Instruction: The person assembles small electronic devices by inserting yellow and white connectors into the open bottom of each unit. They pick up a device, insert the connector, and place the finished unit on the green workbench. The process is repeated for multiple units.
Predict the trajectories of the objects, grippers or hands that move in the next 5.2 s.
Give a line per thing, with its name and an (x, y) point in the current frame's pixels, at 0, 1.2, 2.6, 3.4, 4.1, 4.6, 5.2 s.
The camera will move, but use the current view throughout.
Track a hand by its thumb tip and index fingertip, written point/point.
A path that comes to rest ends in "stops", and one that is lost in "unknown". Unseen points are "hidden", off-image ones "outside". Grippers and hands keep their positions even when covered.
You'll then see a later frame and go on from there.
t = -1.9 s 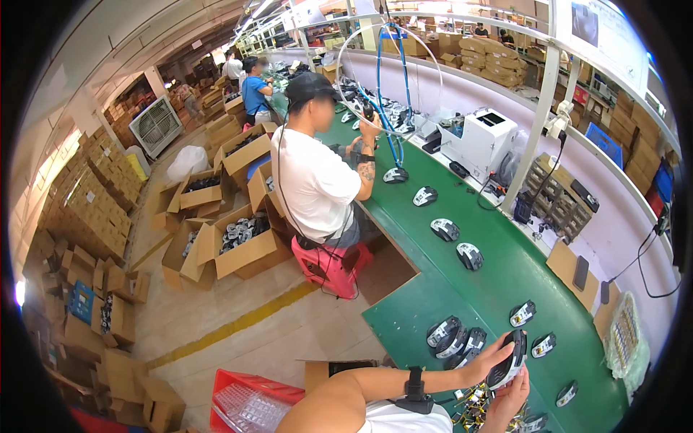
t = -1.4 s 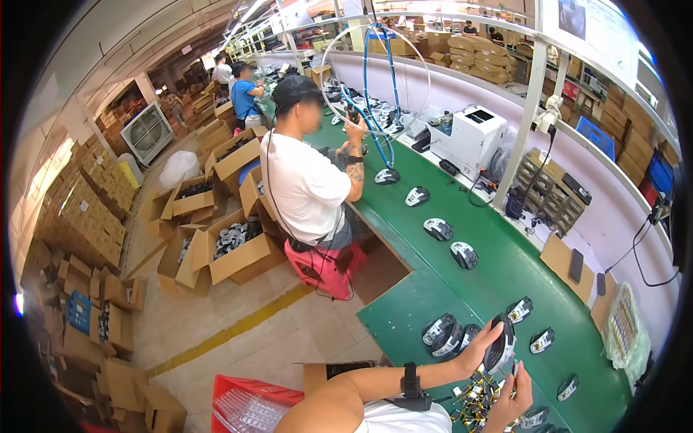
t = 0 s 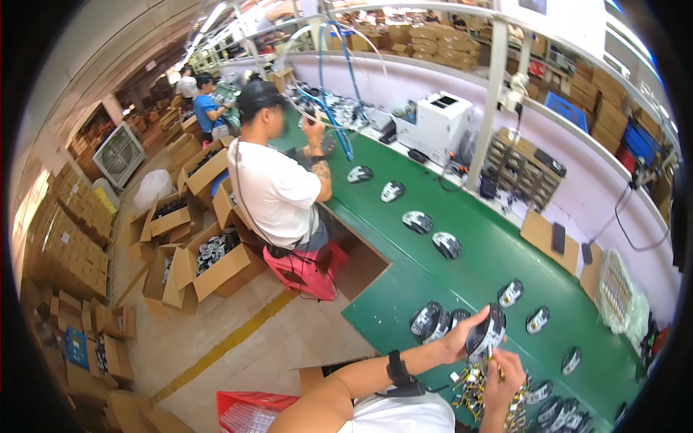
small silver and yellow wired battery: hidden (461, 354) (459, 360) (470, 369) (486, 355) hidden hidden
left hand: (485, 306)/(502, 323) (467, 304)/(498, 313) (463, 300)/(493, 310) (481, 314)/(508, 320) (478, 311)/(500, 327) (481, 313)/(496, 329) (481, 305)/(497, 320)
right hand: (491, 360)/(494, 352) (478, 374)/(486, 360) (470, 365)/(479, 354) (484, 370)/(496, 371) (487, 363)/(493, 360) (484, 366)/(493, 353) (483, 361)/(500, 338)

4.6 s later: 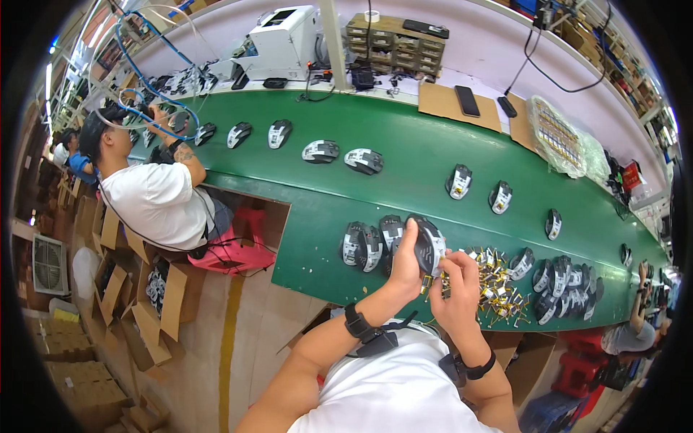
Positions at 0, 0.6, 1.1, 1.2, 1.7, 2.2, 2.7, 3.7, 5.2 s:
black and grey computer mouse: (428, 246) (425, 219) (431, 207) (435, 203) (428, 171) (445, 180) stops
black and grey computer mouse: (364, 161) (364, 161) (364, 161) (364, 161) (364, 161) (389, 160) (392, 157) (455, 239) (472, 283)
small silver and yellow wired battery: hidden hidden hidden hidden hidden hidden (433, 268) (453, 261) hidden
left hand: (406, 221)/(435, 231) (406, 209)/(433, 217) (414, 199)/(438, 209) (417, 195)/(441, 205) (435, 170)/(429, 181) (386, 183)/(380, 152) (371, 150)/(382, 158) (407, 237)/(430, 213) (436, 312)/(450, 237)
right hand: (440, 280)/(443, 263) (437, 272)/(443, 241) (441, 249)/(447, 231) (441, 245)/(447, 225) (437, 279)/(441, 265) (433, 271)/(437, 261) (433, 267)/(437, 265) (454, 266)/(453, 263) (445, 282)/(451, 284)

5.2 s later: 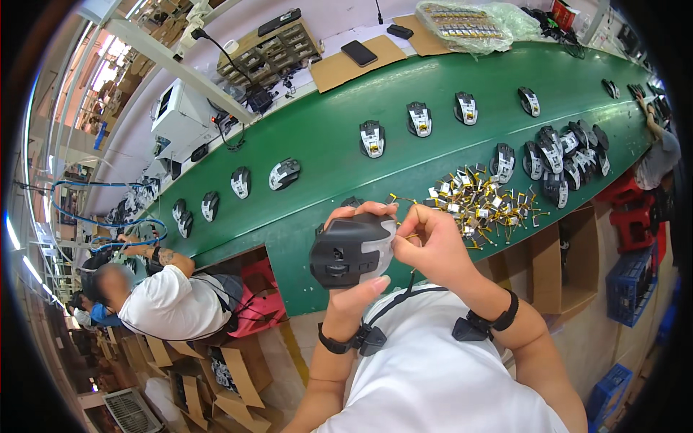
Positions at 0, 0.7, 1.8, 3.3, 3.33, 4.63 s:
black and grey computer mouse: (352, 250) (350, 250) (340, 227) (342, 223) (342, 223) (359, 150)
small silver and yellow wired battery: hidden (415, 238) (397, 223) (396, 230) (396, 228) hidden
left hand: (381, 283)/(349, 204) (377, 279)/(356, 207) (336, 215)/(358, 194) (345, 210)/(369, 199) (344, 208)/(369, 199) (374, 145)/(366, 141)
right hand: (391, 243)/(401, 239) (390, 245)/(394, 242) (388, 230)/(389, 214) (380, 239)/(378, 231) (382, 240)/(379, 233) (413, 219)/(408, 209)

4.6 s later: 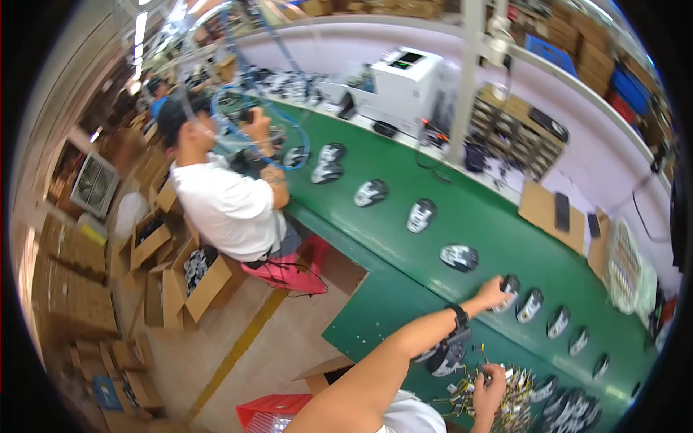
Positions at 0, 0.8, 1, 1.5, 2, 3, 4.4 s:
black and grey computer mouse: (506, 293) (535, 315) stops
black and grey computer mouse: (459, 258) (465, 255) (474, 263) (474, 357) (453, 372) (515, 410) (505, 402)
left hand: (514, 299)/(511, 287) (454, 261)/(464, 234) (476, 257)/(473, 243) (471, 335)/(480, 336) (456, 362)/(465, 349) (486, 411)/(523, 344) (487, 423)/(520, 361)
right hand: (484, 378)/(489, 370) (454, 391)/(461, 382) (459, 384)/(465, 380) (465, 390)/(467, 386) (472, 399)/(473, 390) (502, 405)/(502, 405) (494, 399)/(497, 401)

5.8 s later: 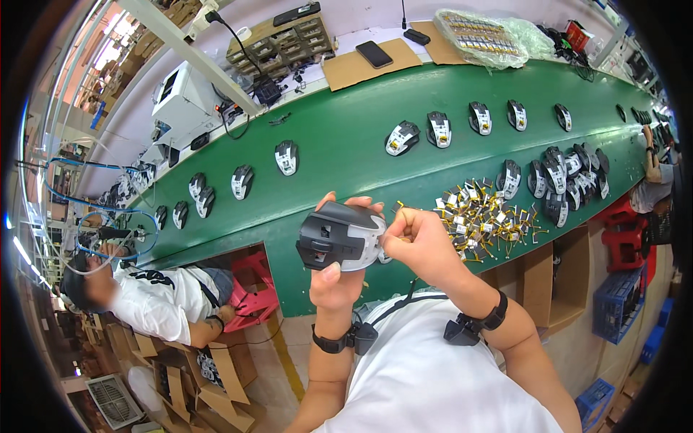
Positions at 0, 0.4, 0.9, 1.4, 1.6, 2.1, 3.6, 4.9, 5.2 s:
black and grey computer mouse: (341, 238) (333, 242) (343, 244) (338, 239) (338, 237) (342, 235) (379, 225) (363, 161) (379, 143)
small silver and yellow wired battery: hidden hidden hidden (412, 210) (400, 222) (394, 236) (398, 243) (371, 171) (374, 156)
left hand: (335, 268)/(331, 191) (328, 272)/(326, 194) (339, 271)/(336, 195) (309, 239)/(337, 195) (307, 230)/(340, 194) (314, 224)/(351, 190) (346, 197)/(391, 193) (364, 156)/(364, 153) (358, 149)/(339, 136)
right hand: (379, 240)/(389, 241) (377, 238)/(383, 235) (378, 240)/(382, 240) (405, 215)/(405, 196) (399, 221)/(391, 208) (395, 237)/(392, 211) (414, 249)/(418, 243) (435, 235)/(436, 230) (424, 216)/(429, 211)

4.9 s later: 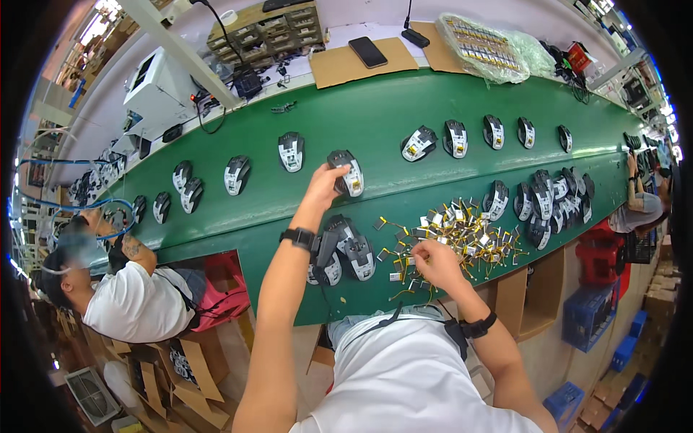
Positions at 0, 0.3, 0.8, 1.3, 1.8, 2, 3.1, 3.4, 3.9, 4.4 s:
black and grey computer mouse: (346, 173) (368, 155) stops
black and grey computer mouse: (290, 152) (290, 152) (305, 142) (392, 184) (394, 273) (380, 297) (366, 307) (369, 306) (360, 308) (352, 382)
small silver and yellow wired battery: (354, 184) (363, 168) stops
small silver and yellow wired battery: hidden hidden (407, 216) (444, 205) (467, 278) (473, 330) (444, 340) (436, 342) (443, 338) hidden
left hand: (348, 166)/(347, 162) (340, 156)/(321, 140) (319, 153)/(295, 143) (370, 184)/(383, 167) (343, 269)/(394, 189) (306, 266)/(374, 192) (308, 264)/(373, 226) (307, 264)/(367, 221) (290, 283)/(353, 209) (281, 392)/(315, 278)
right hand: (416, 256)/(417, 251) (405, 233)/(410, 229) (403, 227)/(403, 220) (445, 228)/(444, 216) (446, 281)/(450, 272) (440, 316)/(449, 314) (416, 324)/(421, 323) (418, 326)/(410, 329) (427, 338)/(420, 313) (392, 351)/(373, 338)

